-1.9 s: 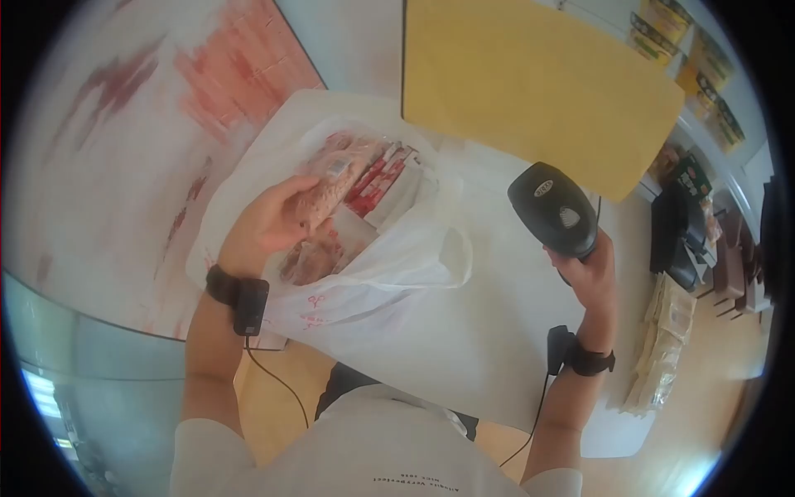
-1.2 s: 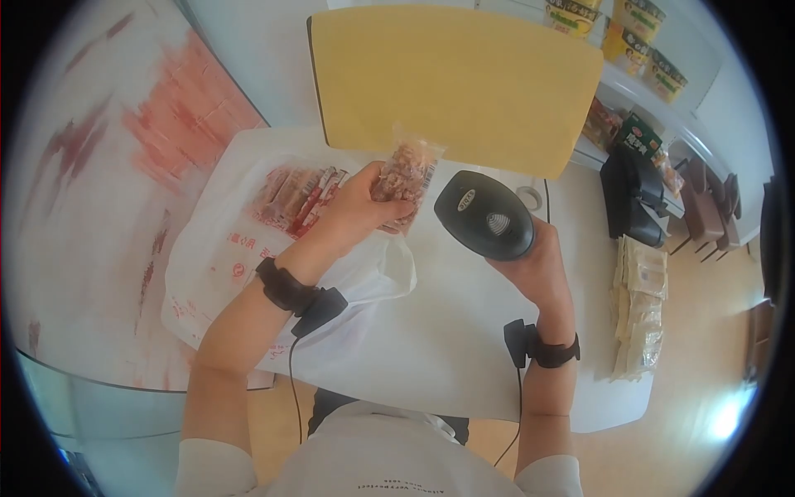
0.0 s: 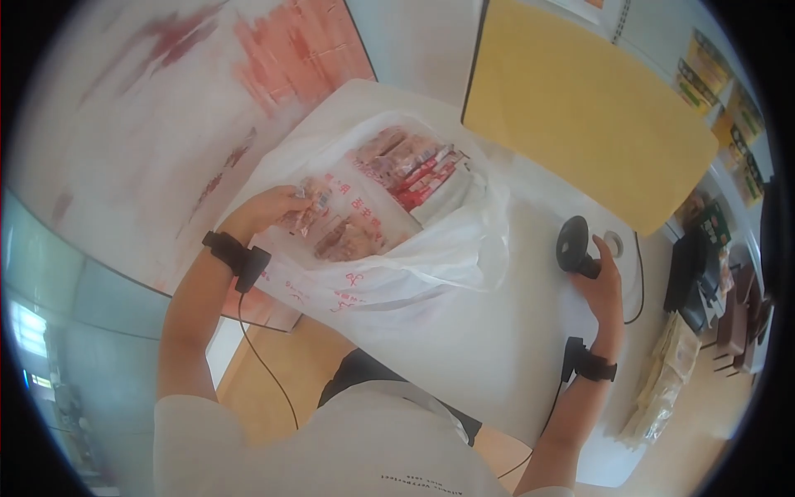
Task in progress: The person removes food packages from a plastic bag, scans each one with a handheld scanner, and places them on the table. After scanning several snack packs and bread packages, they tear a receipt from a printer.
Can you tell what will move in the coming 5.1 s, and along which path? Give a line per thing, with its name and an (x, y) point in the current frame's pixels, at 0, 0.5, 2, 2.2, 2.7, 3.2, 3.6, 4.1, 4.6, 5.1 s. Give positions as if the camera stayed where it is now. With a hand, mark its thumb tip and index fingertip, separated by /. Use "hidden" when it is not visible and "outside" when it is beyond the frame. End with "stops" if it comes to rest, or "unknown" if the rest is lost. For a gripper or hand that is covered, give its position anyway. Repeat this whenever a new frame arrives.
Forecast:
black handheld barcode scanner: (576, 247) (576, 248) (576, 250) (583, 248) (641, 255) (608, 261) (605, 258) (575, 258) stops
clear snack pack: (308, 206) (302, 190) hidden hidden hidden hidden hidden hidden hidden hidden
clear snack pack: (338, 237) hidden (354, 246) (358, 215) (511, 211) (545, 215) (534, 212) (325, 200) (297, 201) (294, 200)
left hand: (312, 200)/(316, 207) (308, 194)/(295, 173) (351, 268)/(347, 235) (365, 221)/(361, 199) (522, 228)/(523, 205) (558, 237)/(549, 214) (543, 234)/(539, 210) (335, 199)/(331, 194) (302, 212)/(303, 189) (307, 222)/(313, 203)
right hand: (573, 275)/(595, 236) (573, 277)/(594, 238) (575, 278)/(594, 241) (583, 277)/(596, 245) (625, 277)/(630, 264) (601, 290)/(612, 260) (596, 288)/(614, 249) (575, 289)/(600, 240) (573, 292)/(597, 243) (573, 294)/(594, 247)

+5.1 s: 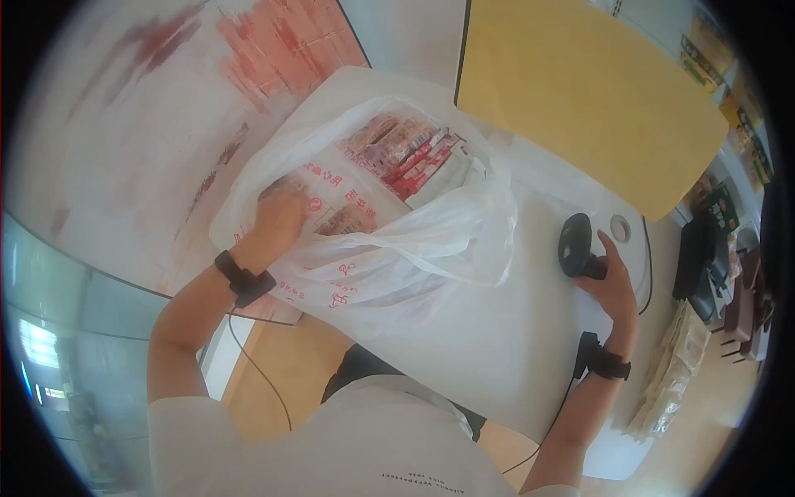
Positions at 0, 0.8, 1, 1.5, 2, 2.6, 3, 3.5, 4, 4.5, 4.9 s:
black handheld barcode scanner: (579, 247) (587, 242) (606, 232) (621, 245) (608, 252) (589, 245) stops
clear snack pack: (342, 221) (377, 169) (468, 187) (558, 188) (570, 192) (370, 175) (298, 208) (297, 205) (315, 219) stops
left hand: (300, 216)/(305, 197) (387, 181)/(384, 164) (471, 211)/(472, 187) (543, 221)/(541, 189) (552, 227)/(548, 188) (367, 168)/(374, 164) (295, 218)/(293, 206) (291, 224)/(277, 201) (350, 233)/(341, 234) (383, 262)/(378, 242) (378, 279)/(370, 248)
right hand: (580, 283)/(600, 232) (588, 273)/(598, 240) (604, 264)/(612, 238) (615, 276)/(626, 247) (600, 277)/(615, 253) (590, 280)/(613, 223) (585, 282)/(605, 229) (583, 283)/(601, 232) (583, 284)/(602, 233) (582, 283)/(600, 236) (587, 278)/(601, 237)

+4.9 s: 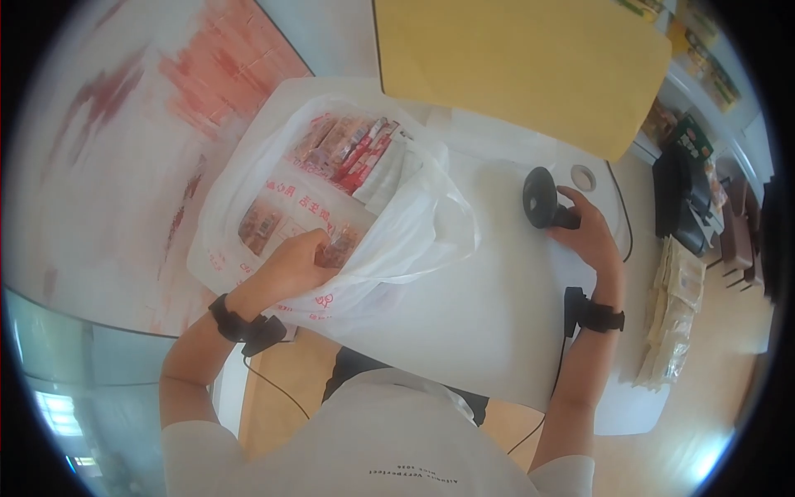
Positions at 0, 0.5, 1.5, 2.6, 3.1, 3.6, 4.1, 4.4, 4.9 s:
black handheld barcode scanner: (545, 200) (578, 177) (568, 198) (542, 214) (542, 213) (542, 212) (541, 212) (550, 200) (589, 185)
clear snack pack: (333, 247) (354, 161) (496, 152) (270, 236) (280, 236) (280, 236) hidden hidden hidden
clear snack pack: hidden hidden hidden hidden (340, 240) (335, 242) (329, 184) (421, 185) (480, 164)
left hand: (338, 275)/(326, 247) (353, 167)/(360, 158) (497, 178)/(483, 158) (262, 253)/(253, 234) (339, 280)/(343, 273) (341, 265)/(326, 241) (332, 181)/(335, 175) (410, 161)/(427, 165) (481, 185)/(481, 161)
right hand: (554, 233)/(561, 190) (572, 208)/(578, 184) (564, 228)/(574, 198) (552, 249)/(560, 187) (549, 250)/(559, 190) (549, 247)/(560, 192) (549, 248)/(559, 198) (560, 236)/(564, 200) (583, 221)/(590, 193)

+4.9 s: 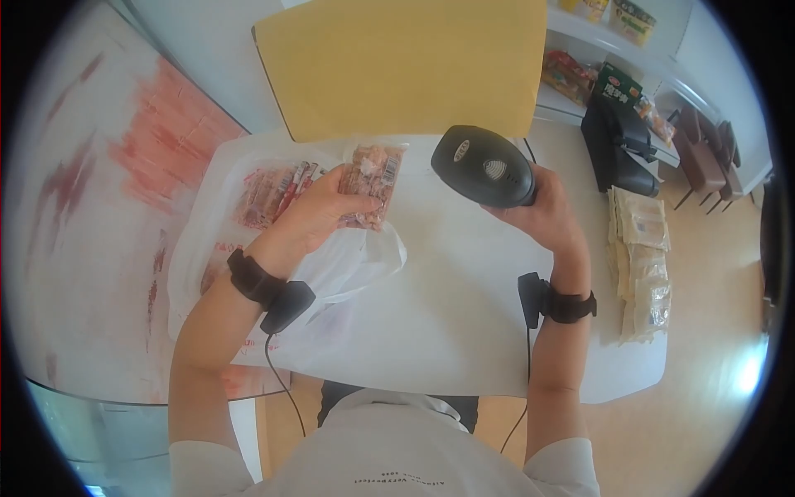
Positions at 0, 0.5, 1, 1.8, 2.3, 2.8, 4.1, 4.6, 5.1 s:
black handheld barcode scanner: (486, 168) (468, 184) (466, 188) (465, 197) (465, 201) (465, 201) (465, 200) (465, 198) (499, 165)
clear snack pack: (371, 184) (385, 174) (386, 181) (230, 298) (244, 301) hidden hidden hidden hidden
clear snack pack: hidden hidden hidden hidden hidden hidden (291, 279) (304, 224) (370, 187)
left hand: (380, 202)/(381, 180) (395, 190)/(386, 161) (393, 201)/(387, 169) (232, 300)/(240, 290) (240, 304)/(230, 274) (288, 302)/(292, 290) (289, 296)/(272, 275) (305, 245)/(305, 231) (375, 211)/(377, 191)
right hand: (487, 204)/(491, 175) (481, 217)/(477, 184) (477, 221)/(476, 183) (481, 228)/(479, 170) (480, 231)/(479, 174) (480, 230)/(482, 177) (480, 231)/(481, 183) (480, 226)/(480, 187) (494, 207)/(499, 180)

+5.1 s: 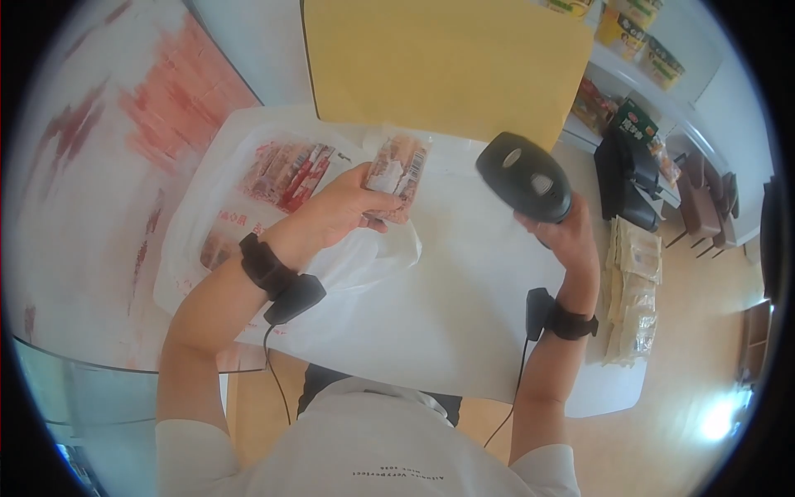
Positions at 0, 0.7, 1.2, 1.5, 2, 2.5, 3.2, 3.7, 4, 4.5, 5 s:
black handheld barcode scanner: (525, 179) (488, 201) (480, 213) (481, 217) (482, 216) (482, 216) (484, 212) (566, 180) (522, 198) (515, 206) (498, 205)
clear snack pack: (396, 178) (415, 175) (270, 202) (262, 277) (268, 281) (269, 273) (269, 273) hidden hidden hidden hidden
clear snack pack: (260, 168) (260, 168) (260, 168) (260, 168) (260, 168) (265, 166) (273, 169) (408, 179) (442, 166) (439, 168) (372, 186)
left hand: (402, 202)/(404, 183) (417, 201)/(411, 177) (265, 206)/(271, 194) (257, 289)/(256, 273) (263, 289)/(275, 267) (272, 182)/(265, 165) (281, 166)/(282, 163) (416, 208)/(414, 186) (450, 197)/(442, 173) (445, 197)/(437, 170) (372, 209)/(369, 194)
right hand: (515, 218)/(522, 193) (492, 232)/(497, 198) (493, 245)/(496, 187) (492, 250)/(495, 197) (492, 250)/(497, 198) (492, 250)/(496, 200) (493, 244)/(496, 200) (554, 214)/(557, 192) (526, 233)/(531, 198) (516, 232)/(528, 206) (506, 243)/(516, 176)

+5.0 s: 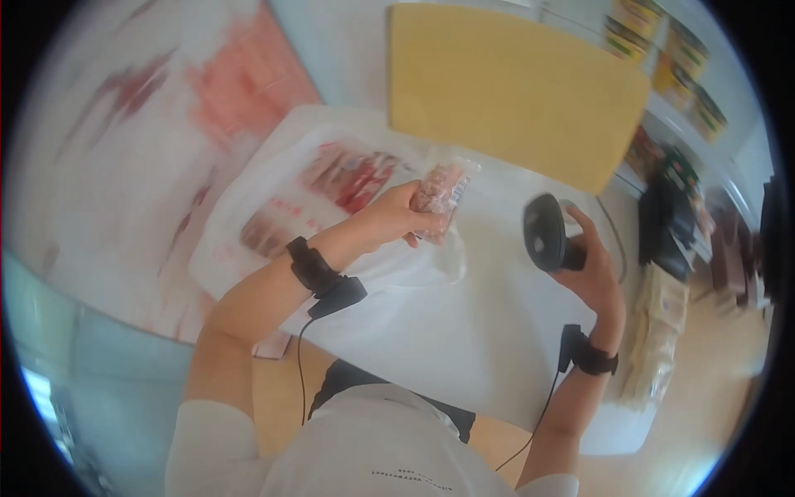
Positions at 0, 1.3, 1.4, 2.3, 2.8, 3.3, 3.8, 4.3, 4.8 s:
black handheld barcode scanner: (550, 235) (541, 240) (541, 240) (542, 241) (541, 240) (540, 239) (542, 236) (578, 221) (545, 235)
clear snack pack: (441, 199) (246, 216) (246, 219) (236, 222) hidden hidden hidden hidden hidden
clear snack pack: (330, 175) (330, 175) (330, 175) (330, 175) (330, 175) (330, 176) (336, 185) (455, 192) (482, 197)
left hand: (438, 220)/(436, 206) (242, 225)/(233, 196) (240, 219)/(235, 197) (292, 267)/(295, 257) (303, 192)/(307, 185) (328, 177)/(314, 168) (331, 178)/(343, 178) (459, 214)/(469, 194) (484, 221)/(488, 191)
right hand: (552, 271)/(570, 210) (547, 272)/(558, 220) (548, 271)/(557, 220) (546, 270)/(551, 227) (547, 268)/(551, 231) (545, 267)/(549, 232) (549, 265)/(555, 231) (569, 253)/(577, 229) (543, 260)/(555, 239)

